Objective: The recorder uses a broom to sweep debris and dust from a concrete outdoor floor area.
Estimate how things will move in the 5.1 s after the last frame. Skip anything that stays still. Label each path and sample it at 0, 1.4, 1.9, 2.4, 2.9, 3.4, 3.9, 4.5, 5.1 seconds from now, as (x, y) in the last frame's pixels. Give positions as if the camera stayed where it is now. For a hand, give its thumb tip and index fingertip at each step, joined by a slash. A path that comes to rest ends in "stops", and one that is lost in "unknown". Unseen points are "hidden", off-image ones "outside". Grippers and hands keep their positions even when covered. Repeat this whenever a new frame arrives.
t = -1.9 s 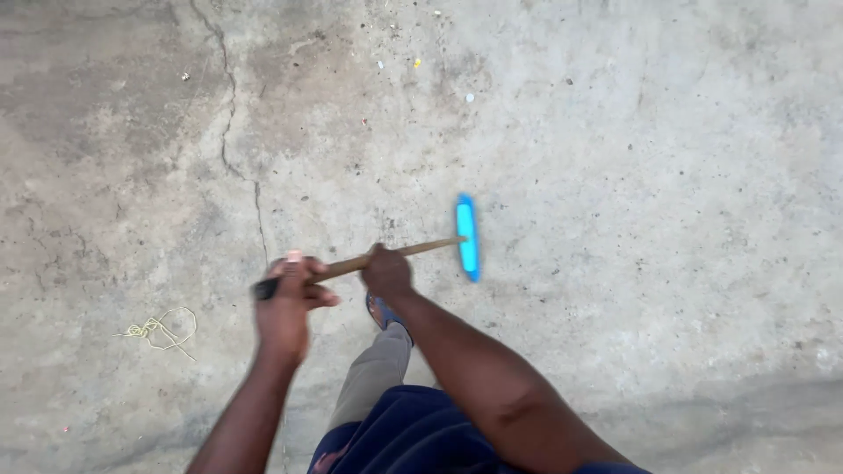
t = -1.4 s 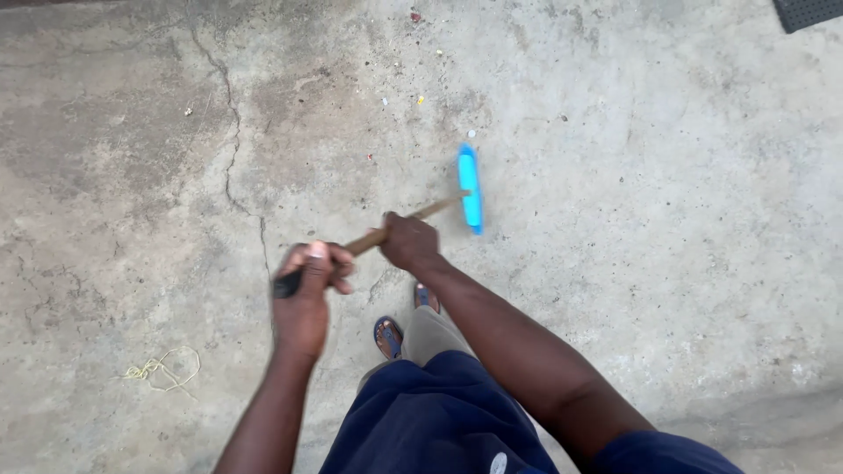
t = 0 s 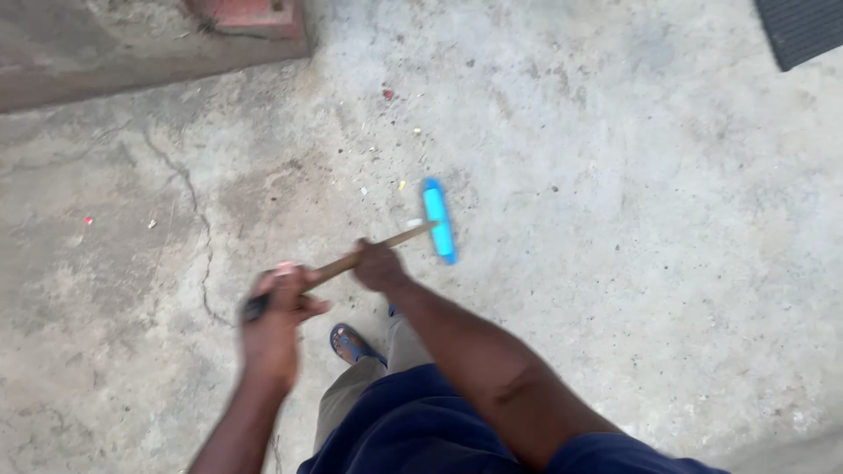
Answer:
blue broom with wooden handle: (399, 238) (414, 13) outside (373, 35) outside (403, 48) (250, 72) (293, 65) (180, 128)
left hand: (298, 260)/(312, 262) (283, 13)/(313, 31) outside/(381, 0) (286, 200)/(291, 188) (294, 93)/(300, 92) (285, 151)/(307, 159) (69, 72)/(114, 102) (162, 111)/(185, 113) outside/(10, 206)
right hand: (360, 253)/(364, 248) (380, 74)/(379, 78) (400, 19)/(411, 2) (326, 98)/(343, 94) (328, 73)/(333, 50) (361, 122)/(374, 114) (206, 145)/(226, 150) (301, 124)/(298, 123) (212, 190)/(207, 188)

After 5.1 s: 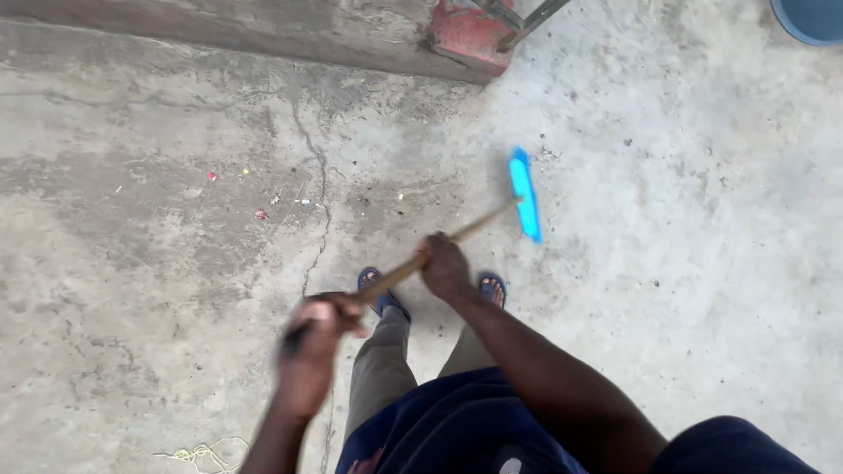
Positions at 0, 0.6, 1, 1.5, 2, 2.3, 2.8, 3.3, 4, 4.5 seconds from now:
blue broom with wooden handle: (466, 232) (357, 249) (598, 311) (298, 197) (436, 119) (220, 67) (388, 163) (24, 251) outside (301, 162)
left hand: (326, 312)/(350, 314) (234, 343)/(248, 370) (527, 329)/(534, 334) (247, 270)/(258, 289) (306, 147)/(323, 156) (82, 114)/(117, 130) (269, 229)/(289, 233) outside outside (134, 184)/(156, 191)
right hand: (423, 262)/(421, 260) (297, 275)/(300, 266) (525, 306)/(526, 302) (262, 223)/(267, 217) (400, 158)/(398, 156) (223, 143)/(216, 135) (381, 209)/(380, 206) (94, 282)/(85, 276) (55, 274)/(50, 268) (306, 192)/(307, 184)

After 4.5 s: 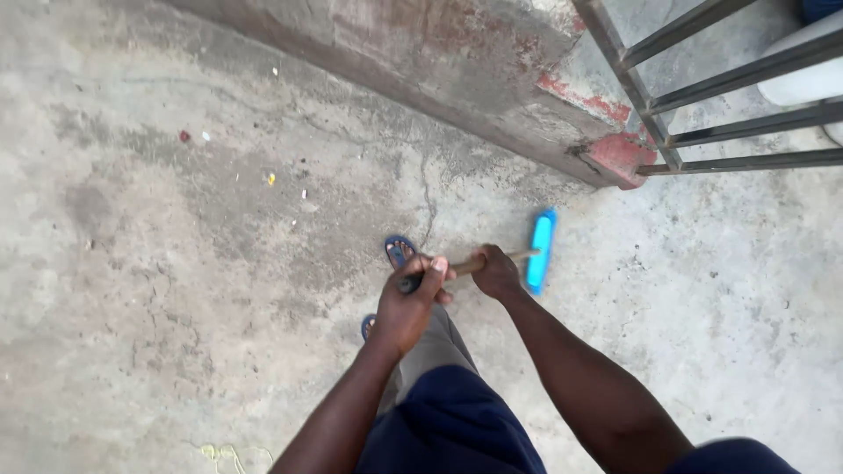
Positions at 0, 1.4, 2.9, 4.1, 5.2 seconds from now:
blue broom with wooden handle: (516, 255) (216, 95) outside (368, 277) (191, 211)
left hand: (432, 263)/(440, 271) outside/(94, 40) outside (372, 230)/(368, 246) (207, 164)/(212, 168)
right hand: (470, 263)/(473, 256) (266, 131)/(265, 127) (134, 82)/(129, 72) (279, 188)/(301, 195) (31, 110)/(73, 120)

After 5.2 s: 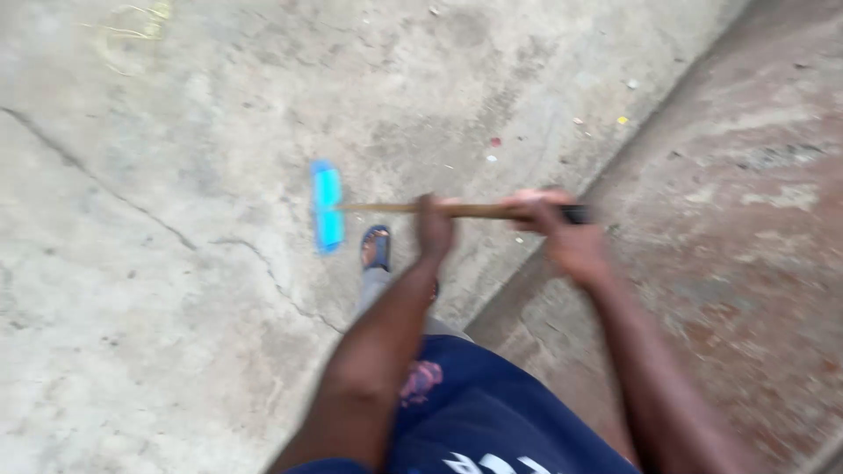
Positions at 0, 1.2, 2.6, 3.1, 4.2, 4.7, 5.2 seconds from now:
blue broom with wooden handle: (406, 208) outside outside outside outside outside outside
left hand: (448, 208)/(443, 208) outside outside outside outside outside outside
right hand: (519, 201)/(503, 210) outside outside outside outside outside outside

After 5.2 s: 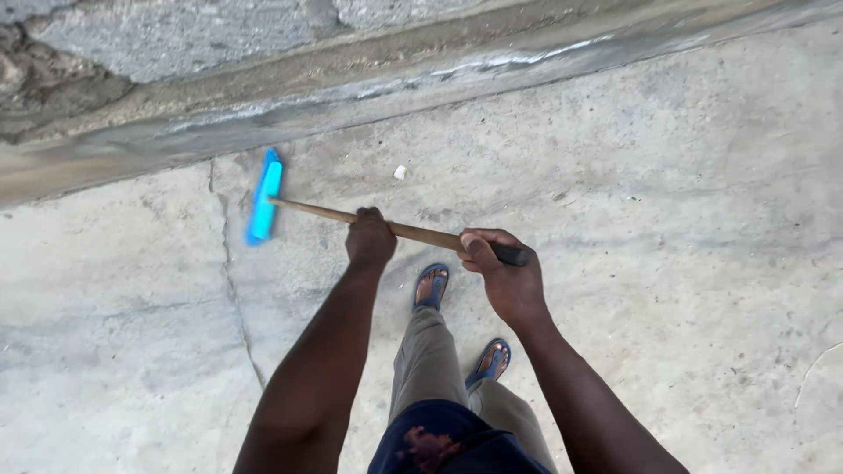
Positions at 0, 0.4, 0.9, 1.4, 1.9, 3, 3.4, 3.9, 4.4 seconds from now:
blue broom with wooden handle: (340, 216) (564, 176) (466, 226) (714, 169) (741, 93) (837, 162) (712, 231) outside outside
left hand: (394, 220)/(381, 216) (625, 206)/(612, 202) (504, 238)/(493, 242) (744, 187)/(717, 188) (746, 137)/(736, 133) (839, 201)/(829, 193) (689, 258)/(679, 257) outside outside
right hand: (485, 240)/(476, 237) outside/(820, 251) (654, 251)/(639, 250) outside outside outside outside outside outside

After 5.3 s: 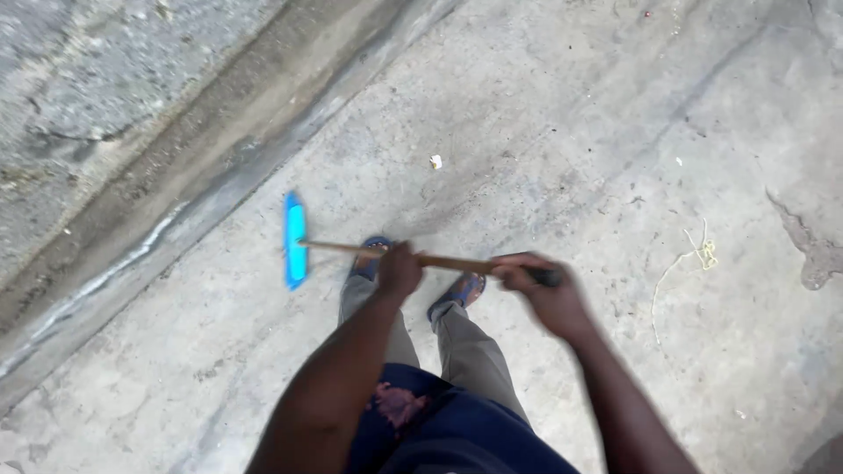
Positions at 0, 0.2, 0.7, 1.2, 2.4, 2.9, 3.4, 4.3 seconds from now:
blue broom with wooden handle: (369, 252) (546, 225) (460, 197) (642, 67) (525, 127) (467, 186) (476, 201) (423, 263)
left hand: (428, 252)/(415, 253) (602, 234)/(589, 236) (504, 199)/(491, 201) (698, 90)/(678, 96) (533, 194)/(530, 190) (407, 252)/(435, 245) (391, 251)/(430, 266) (401, 219)/(430, 229)
right hand: (508, 270)/(500, 264) (725, 266)/(718, 259) (647, 217)/(634, 210) outside (703, 258)/(683, 254) (386, 310)/(396, 313) (364, 308)/(376, 309) (260, 345)/(272, 346)

